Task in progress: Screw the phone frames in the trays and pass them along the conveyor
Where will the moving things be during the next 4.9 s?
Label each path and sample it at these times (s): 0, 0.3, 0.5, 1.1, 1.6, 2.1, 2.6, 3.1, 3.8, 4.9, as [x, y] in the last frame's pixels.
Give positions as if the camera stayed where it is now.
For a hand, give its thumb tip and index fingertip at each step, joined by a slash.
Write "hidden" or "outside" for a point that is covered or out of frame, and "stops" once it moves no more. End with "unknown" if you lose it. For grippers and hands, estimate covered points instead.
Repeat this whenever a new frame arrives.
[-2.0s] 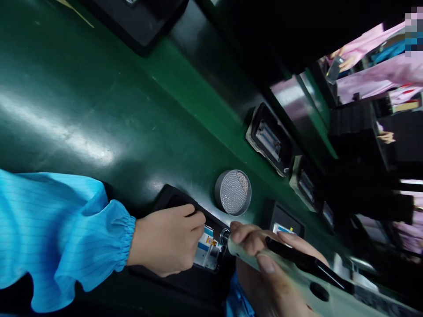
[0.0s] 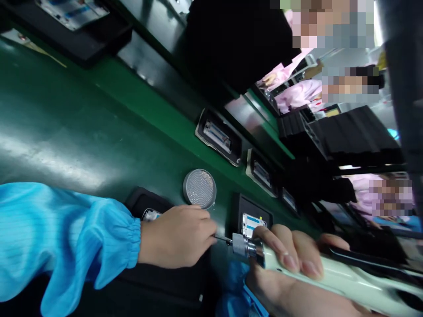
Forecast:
white electric screwdriver: hidden hidden outside [369, 243] [322, 210] [260, 185] [253, 186] [334, 233] [276, 235] [256, 239]
silver phone frame with blue strips: [159, 225] [159, 225] [159, 225] [159, 225] [165, 236] [166, 239] [166, 239] [168, 239] stops
left hand: [212, 241]/[206, 240] [224, 235]/[224, 223] [241, 226]/[233, 224] [211, 213]/[196, 207] [163, 258]/[173, 228] [166, 256]/[171, 227] [165, 259]/[170, 228] [163, 259]/[170, 227] [161, 257]/[167, 231] [165, 261]/[166, 232]

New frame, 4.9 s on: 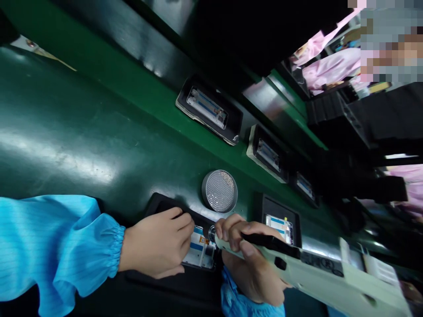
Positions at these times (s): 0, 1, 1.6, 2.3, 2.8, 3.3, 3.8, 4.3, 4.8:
silver phone frame with blue strips: [190, 244] [212, 308] outside [209, 316] [206, 313] [202, 306] outside outside outside
left hand: [188, 268]/[187, 236] outside/[212, 305] outside/[213, 316] outside/[216, 314] outside/[216, 312] outside/[219, 306] outside outside outside

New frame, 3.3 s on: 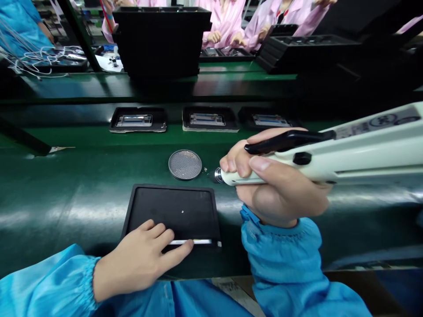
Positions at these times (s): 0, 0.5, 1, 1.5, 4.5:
white electric screwdriver: [321, 158] [306, 157] [297, 156] [297, 154] [212, 138]
silver phone frame with blue strips: [177, 242] [178, 243] [179, 244] [179, 245] [60, 117]
silver phone frame with blue strips: [134, 121] [134, 121] [134, 121] [134, 121] [163, 232]
left hand: [169, 250]/[190, 239] [167, 255]/[182, 244] [167, 256]/[181, 244] [168, 257]/[182, 245] [174, 243]/[177, 237]
right hand: [253, 162]/[247, 149] [245, 159]/[242, 146] [241, 159]/[241, 144] [241, 158]/[239, 145] [189, 142]/[195, 136]

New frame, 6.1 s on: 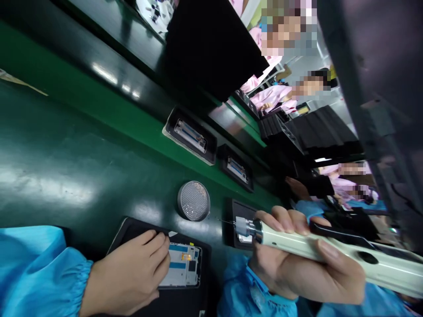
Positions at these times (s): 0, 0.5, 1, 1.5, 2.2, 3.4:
white electric screwdriver: [330, 253] [275, 280] [259, 270] [257, 272] [300, 284] outside
silver phone frame with blue strips: [169, 264] [168, 263] [168, 264] [169, 263] [179, 270] outside
left hand: [164, 292]/[170, 253] [163, 289]/[168, 256] [162, 289]/[169, 257] [162, 290]/[169, 257] [172, 288]/[182, 267] outside/[200, 306]
right hand: [319, 245]/[317, 225] [226, 260]/[228, 241] [216, 254]/[218, 238] [212, 255]/[215, 244] [257, 263]/[266, 249] [394, 314]/outside

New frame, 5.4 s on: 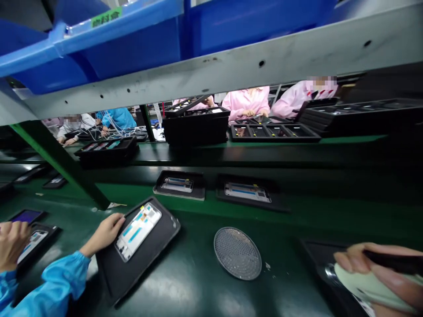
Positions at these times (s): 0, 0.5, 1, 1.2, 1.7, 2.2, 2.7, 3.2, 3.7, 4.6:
white electric screwdriver: hidden hidden outside outside [272, 239] [260, 239] [261, 240] [329, 285] [258, 295] [250, 294]
black foam tray: [137, 247] [134, 209] [131, 181] [131, 181] [131, 181] [131, 181] [131, 181] [131, 181] [131, 181] hidden
silver phone frame with blue strips: [137, 232] [133, 201] [130, 177] [130, 177] [130, 177] [130, 177] [130, 177] [130, 177] hidden hidden
black foam tray with pale edge: [180, 185] [180, 185] [171, 187] [165, 211] outside outside stops
silver phone frame with blue strips: [177, 185] [177, 185] [170, 187] [163, 212] outside outside outside outside outside outside

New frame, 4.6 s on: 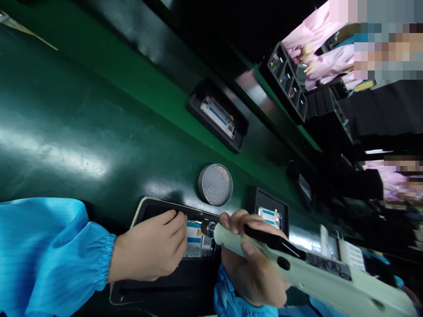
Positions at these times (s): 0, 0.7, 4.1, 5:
silver phone frame with blue strips: [185, 239] [186, 239] [203, 282] [208, 286]
left hand: [180, 260]/[187, 232] [181, 259]/[187, 232] [191, 294]/[213, 278] [197, 301]/[217, 283]
right hand: [246, 241]/[253, 226] [237, 238]/[242, 231] outside outside

